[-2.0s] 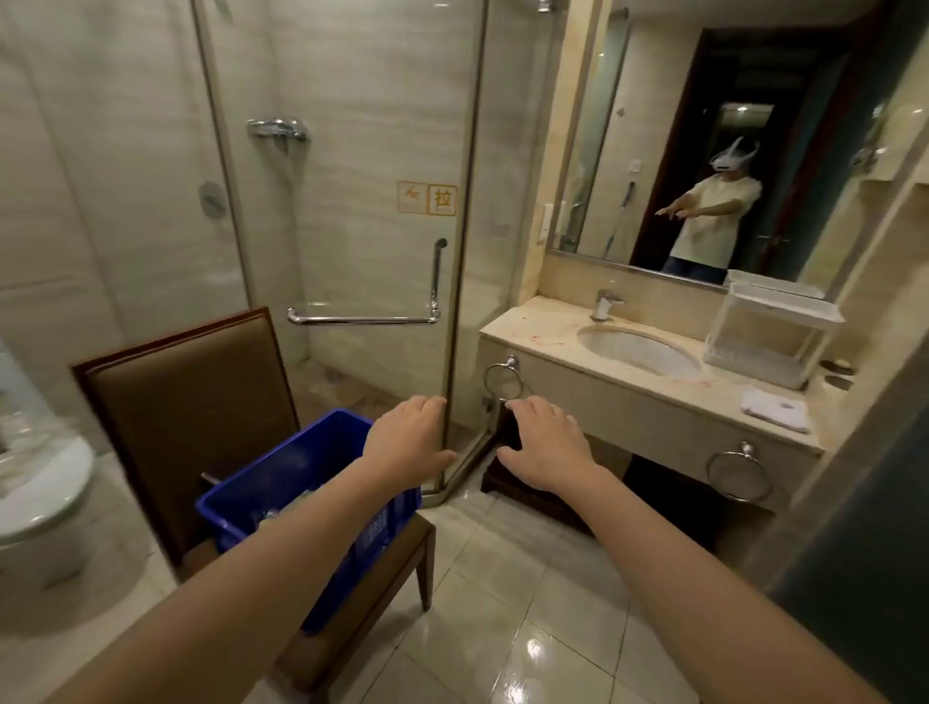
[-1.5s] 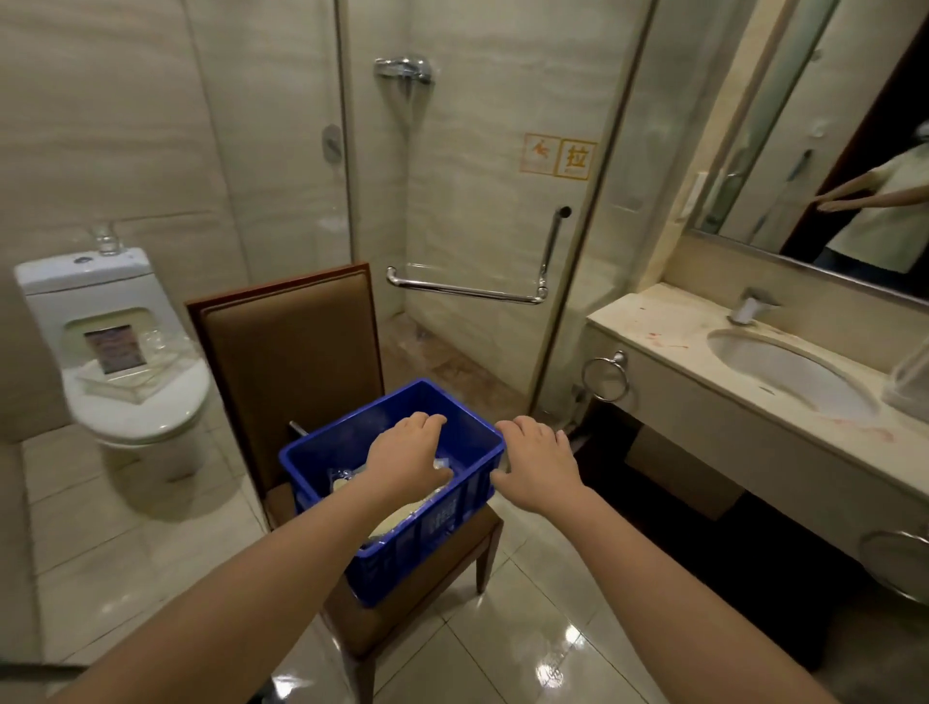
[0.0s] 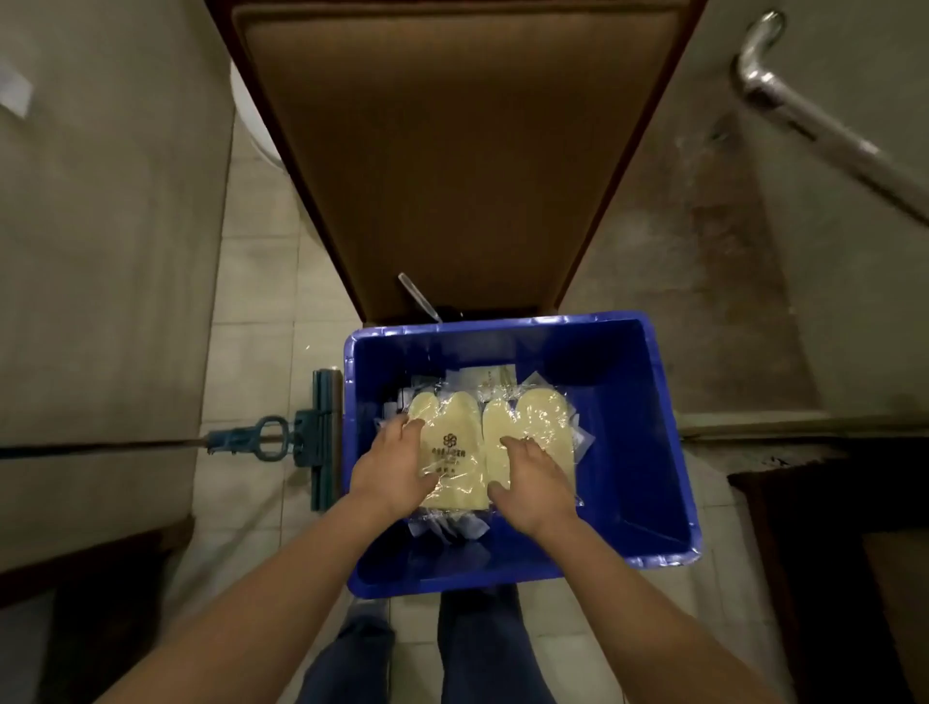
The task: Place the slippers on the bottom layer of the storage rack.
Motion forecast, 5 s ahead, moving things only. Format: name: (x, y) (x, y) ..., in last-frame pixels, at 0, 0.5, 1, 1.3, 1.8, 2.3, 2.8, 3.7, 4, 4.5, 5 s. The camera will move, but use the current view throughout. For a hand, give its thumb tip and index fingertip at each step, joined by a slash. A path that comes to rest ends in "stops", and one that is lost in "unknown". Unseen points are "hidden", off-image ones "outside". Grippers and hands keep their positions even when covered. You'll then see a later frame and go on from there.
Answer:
yellow slippers in clear wrap: (447, 450) (447, 456) (443, 457) (450, 449) (501, 435) (527, 451) (524, 452) (520, 446) (523, 442) (574, 502) outside
left hand: (441, 471)/(420, 414) (439, 458)/(411, 401) (426, 464)/(417, 417) (435, 461)/(424, 411) (485, 458)/(474, 402) (522, 469)/(508, 416) (520, 470)/(505, 419) (504, 468)/(519, 423) (492, 480)/(515, 421) (494, 592)/(556, 509) outside
right hand: (491, 480)/(506, 433) (461, 454)/(484, 423) (445, 456)/(465, 418) (460, 454)/(479, 411) (521, 443)/(538, 399) (554, 455)/(565, 416) (548, 458)/(564, 422) (559, 471)/(576, 418) (554, 495)/(590, 430) (576, 643)/(681, 562) outside

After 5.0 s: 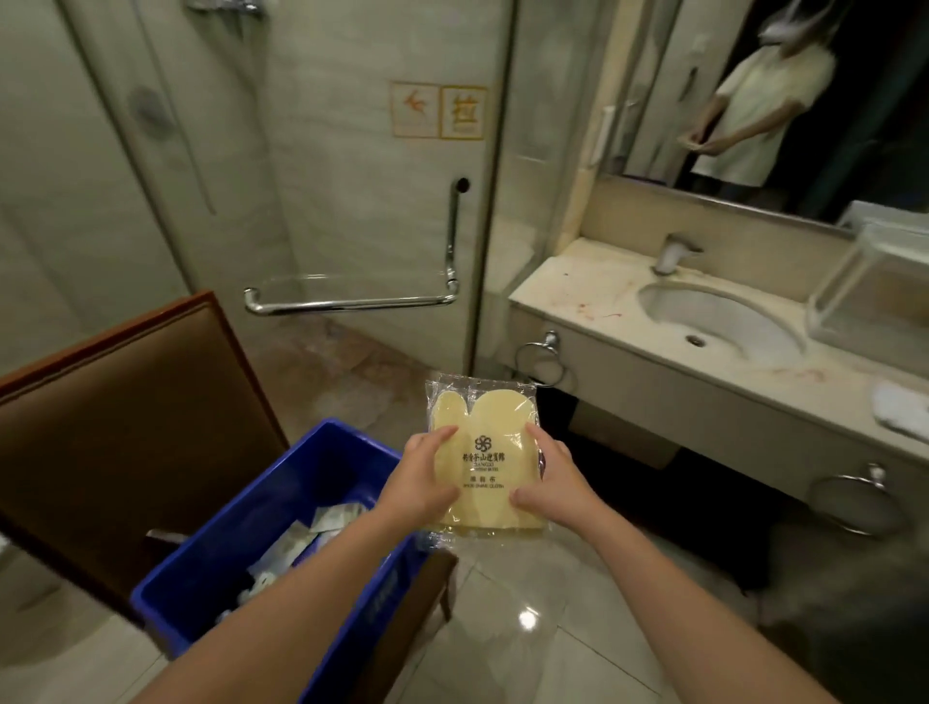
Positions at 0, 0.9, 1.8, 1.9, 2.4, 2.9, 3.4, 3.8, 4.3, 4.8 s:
yellow slippers in clear wrap: (483, 456) (782, 417) (890, 361) (894, 356) (904, 344) (906, 340) (904, 346) (899, 353) (900, 351) (894, 347)
left hand: (453, 488)/(454, 421) (767, 426)/(767, 374) (874, 350)/(885, 327) (880, 345)/(891, 322) (897, 337)/(894, 318) (898, 333)/(902, 314) (901, 342)/(900, 323) (898, 354)/(894, 325) (903, 348)/(893, 329) (887, 338)/(879, 324)
right hand: (513, 496)/(527, 424) (824, 451)/(840, 395) (920, 366)/outside (922, 358)/outside outside outside outside (923, 353)/outside (926, 355)/(922, 344) (910, 343)/(909, 333)

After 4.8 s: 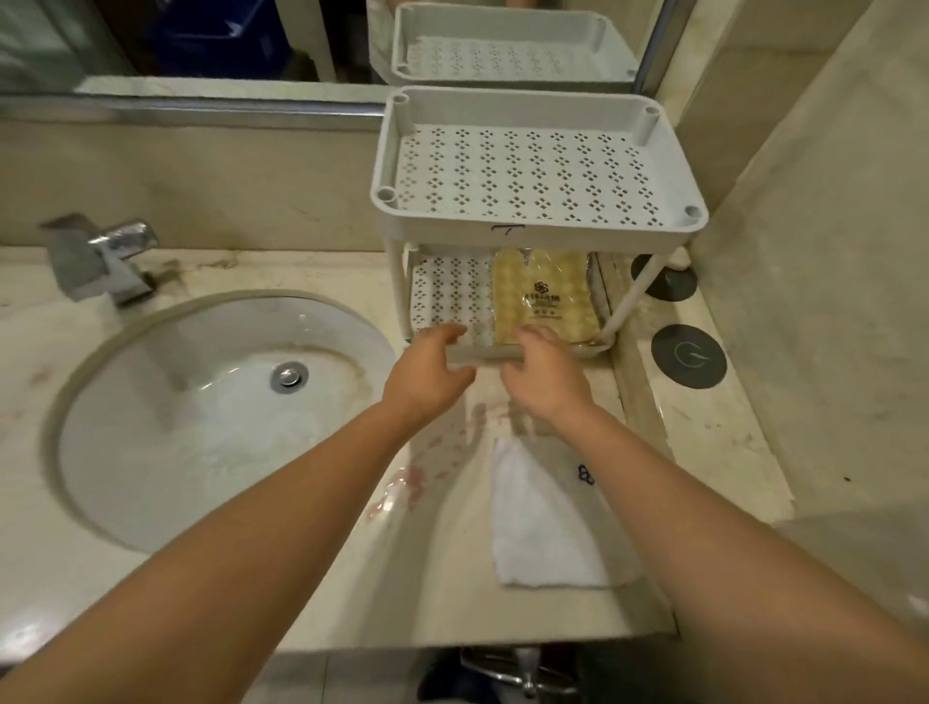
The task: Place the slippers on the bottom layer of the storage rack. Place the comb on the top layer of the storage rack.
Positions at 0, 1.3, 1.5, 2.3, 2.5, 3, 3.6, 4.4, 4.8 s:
left hand: (471, 370)/(462, 327) outside outside unknown
right hand: (507, 362)/(510, 324) outside outside unknown

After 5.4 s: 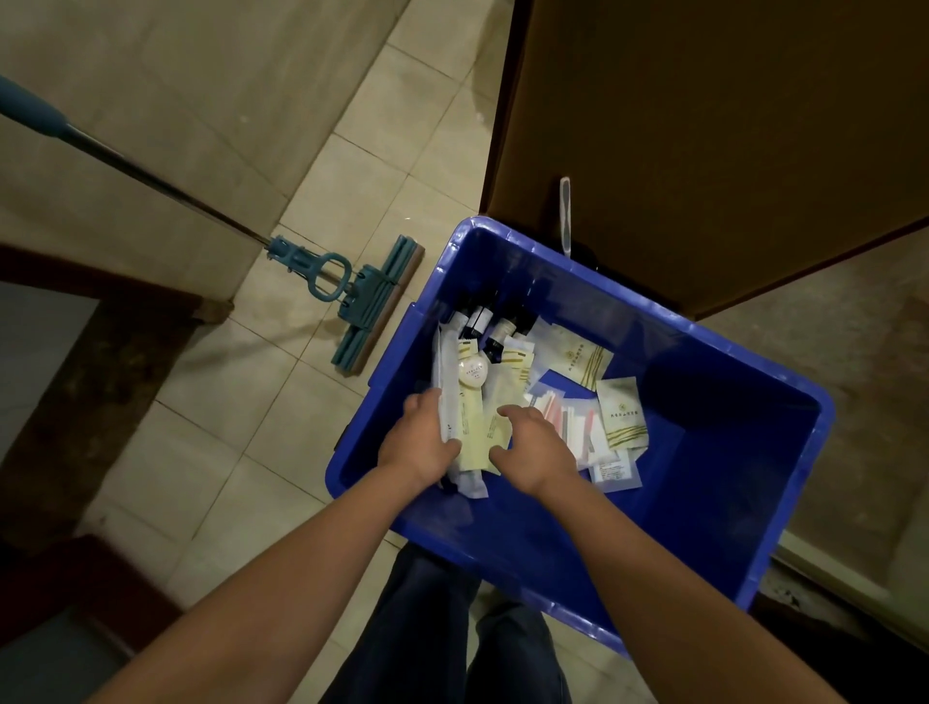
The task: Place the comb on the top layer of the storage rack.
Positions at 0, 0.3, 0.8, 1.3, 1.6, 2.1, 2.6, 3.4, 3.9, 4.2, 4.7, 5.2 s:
long white comb packet: (446, 389) (446, 388) (441, 393) (443, 408) (465, 426) (560, 469) (776, 493) outside outside outside hidden hidden
long white comb packet: hidden hidden hidden hidden (482, 437) (610, 464) (820, 605) outside outside outside hidden hidden
left hand: (456, 438)/(438, 388) (460, 434)/(434, 383) (452, 419)/(432, 389) (441, 424)/(425, 396) (477, 437)/(466, 415) (608, 485)/(601, 455) (757, 529)/(739, 513) outside outside outside unknown
right hand: (494, 446)/(502, 404) (493, 446)/(499, 406) (497, 440)/(500, 405) (496, 436)/(497, 404) (510, 435)/(511, 400) (614, 462)/(611, 433) (844, 594)/(827, 568) outside outside outside unknown

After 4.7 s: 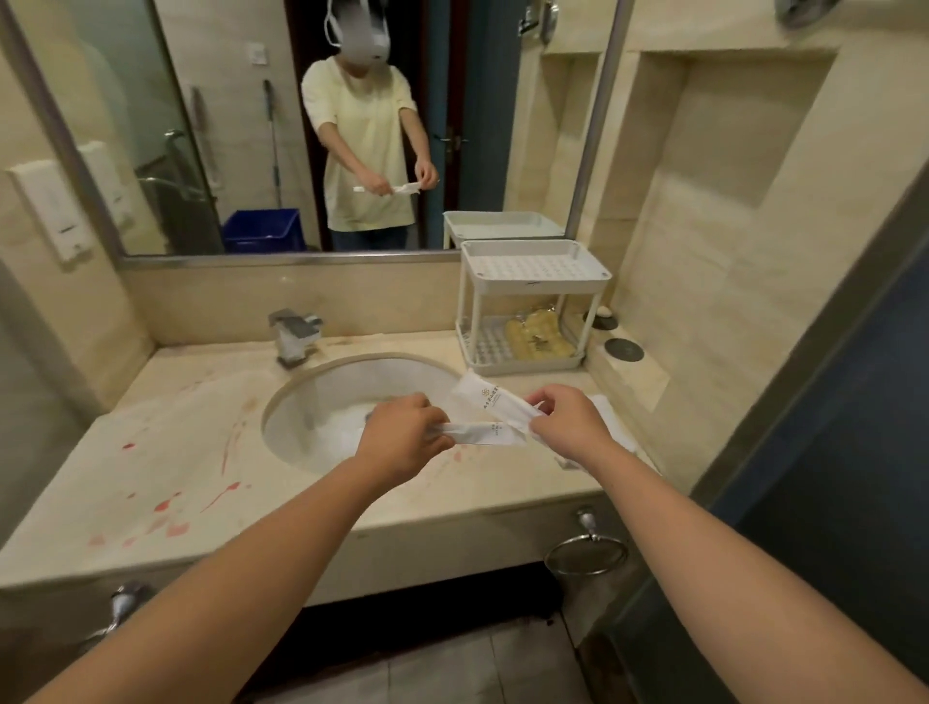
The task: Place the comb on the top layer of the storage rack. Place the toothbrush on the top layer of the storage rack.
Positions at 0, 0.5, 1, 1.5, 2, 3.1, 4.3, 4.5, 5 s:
long white comb packet: (450, 433) (468, 324) (486, 249) (454, 246) (475, 250) (536, 274) hidden hidden hidden
long white comb packet: (515, 412) (538, 311) (556, 233) (539, 258) (532, 279) (548, 280) hidden hidden hidden
left hand: (451, 433)/(443, 422) (483, 322)/(479, 311) (501, 248)/(493, 239) (463, 242)/(456, 239) (485, 243)/(480, 246) (528, 263)/(532, 259) (238, 439)/(208, 422) (171, 527)/(130, 518) outside
right hand: (539, 425)/(523, 411) (552, 314)/(535, 301) (566, 238)/(551, 227) (562, 253)/(544, 256) (550, 271)/(529, 277) (562, 263)/(549, 261) (296, 405)/(262, 382) (238, 479)/(195, 458) outside

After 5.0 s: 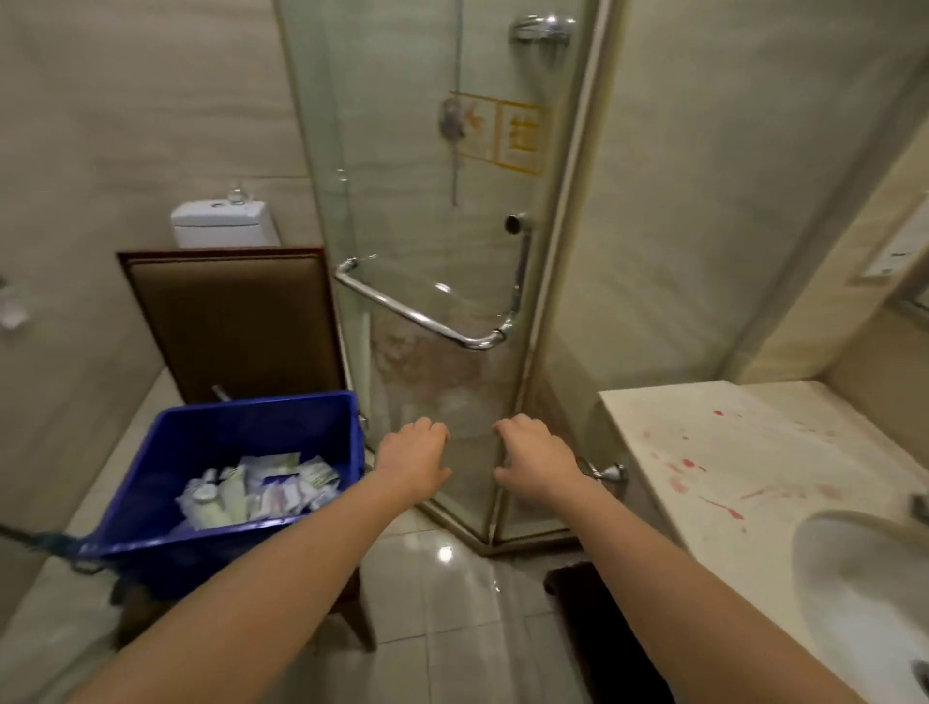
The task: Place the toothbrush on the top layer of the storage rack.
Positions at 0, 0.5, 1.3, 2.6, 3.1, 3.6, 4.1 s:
left hand: (455, 463)/(446, 432) (305, 471)/(294, 445) (225, 480)/(197, 470) (176, 512)/(172, 511) (183, 529)/(175, 522) (200, 524)/(178, 525) (202, 528)/(176, 534)
right hand: (495, 466)/(497, 426) (342, 457)/(332, 422) (266, 443)/(238, 427) (226, 490)/(226, 485) (230, 507)/(231, 502) (239, 489)/(246, 477) (231, 492)/(226, 504)

